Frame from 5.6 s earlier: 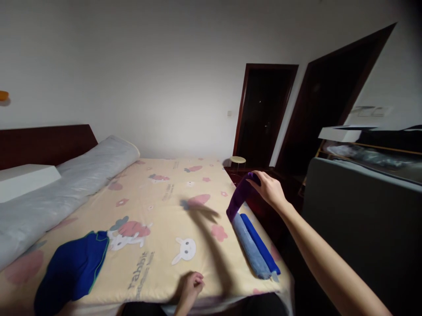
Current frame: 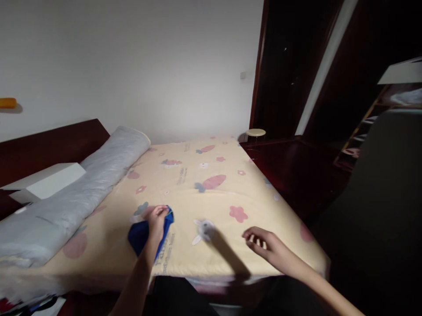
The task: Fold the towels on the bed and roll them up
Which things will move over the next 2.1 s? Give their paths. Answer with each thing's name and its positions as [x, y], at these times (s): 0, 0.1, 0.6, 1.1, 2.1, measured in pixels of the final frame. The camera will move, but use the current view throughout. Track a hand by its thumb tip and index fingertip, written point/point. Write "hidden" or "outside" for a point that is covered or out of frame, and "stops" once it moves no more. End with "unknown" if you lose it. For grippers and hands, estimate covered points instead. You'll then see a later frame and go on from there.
blue towel with green trim: hidden [180, 237] [230, 252] [228, 250] [213, 230]
right hand: [247, 241]/[244, 241] [238, 239]/[230, 226] [237, 247]/[231, 240] [255, 234]/[249, 233] [280, 218]/[277, 216]

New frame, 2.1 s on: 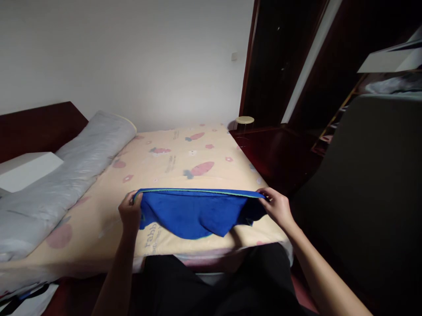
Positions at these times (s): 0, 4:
blue towel with green trim: [198, 212] [192, 196]
right hand: [259, 197]/[256, 195] [255, 158]/[257, 160]

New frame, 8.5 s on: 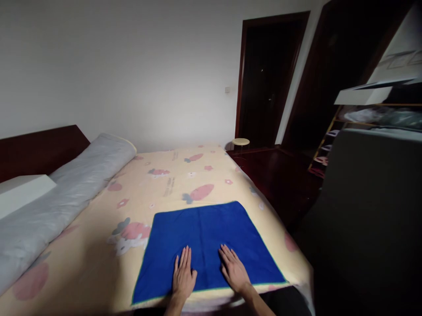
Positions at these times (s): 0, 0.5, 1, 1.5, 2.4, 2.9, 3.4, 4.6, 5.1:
left hand: [189, 271]/[190, 249] [164, 275]/[164, 256] [187, 259]/[189, 241] [183, 260]/[187, 243] [189, 250]/[194, 234] [166, 250]/[169, 234] [169, 244]/[172, 231] [164, 222]/[161, 216] [196, 219]/[197, 210]
right hand: [223, 265]/[218, 250] [248, 263]/[245, 248] [225, 257]/[220, 243] [229, 252]/[225, 240] [218, 245]/[214, 234] [236, 238]/[234, 227] [231, 233]/[229, 225] [241, 211]/[242, 204] [211, 218]/[206, 210]

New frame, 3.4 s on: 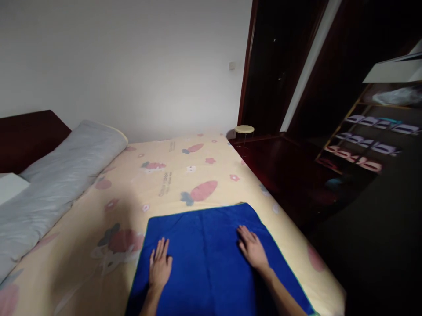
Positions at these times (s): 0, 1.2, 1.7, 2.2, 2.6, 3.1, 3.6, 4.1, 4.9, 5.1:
left hand: [166, 257]/[169, 240] [159, 228]/[156, 220] [197, 225]/[198, 214] [161, 226]/[157, 217] [185, 225]/[183, 215] [184, 259]/[185, 244] [161, 282]/[162, 262] [187, 277]/[181, 261] [141, 300]/[130, 289] [141, 300]/[130, 289]
right hand: [240, 242]/[237, 230] [250, 214]/[250, 205] [215, 224]/[209, 213] [244, 216]/[245, 206] [233, 219]/[230, 209] [231, 249]/[228, 236] [257, 263]/[256, 246] [230, 274]/[229, 255] [274, 272]/[280, 257] [274, 271]/[280, 257]

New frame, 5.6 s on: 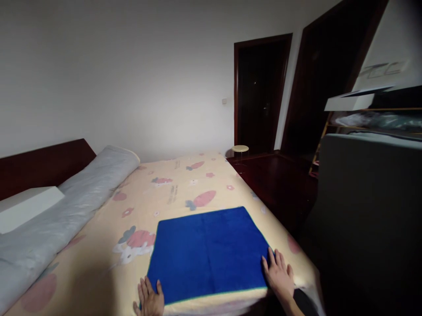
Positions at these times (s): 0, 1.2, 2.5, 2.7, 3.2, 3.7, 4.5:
left hand: [155, 282]/[147, 276] [156, 284]/[146, 277] [210, 284]/[214, 261] [211, 284]/[214, 260] [208, 285]/[211, 262] [209, 285]/[211, 262] [205, 286]/[208, 263]
right hand: [264, 260]/[270, 250] [219, 270]/[215, 257] [224, 279]/[212, 264] [223, 279]/[212, 264] [224, 278]/[215, 264] [226, 277]/[217, 264] [229, 277]/[220, 264]

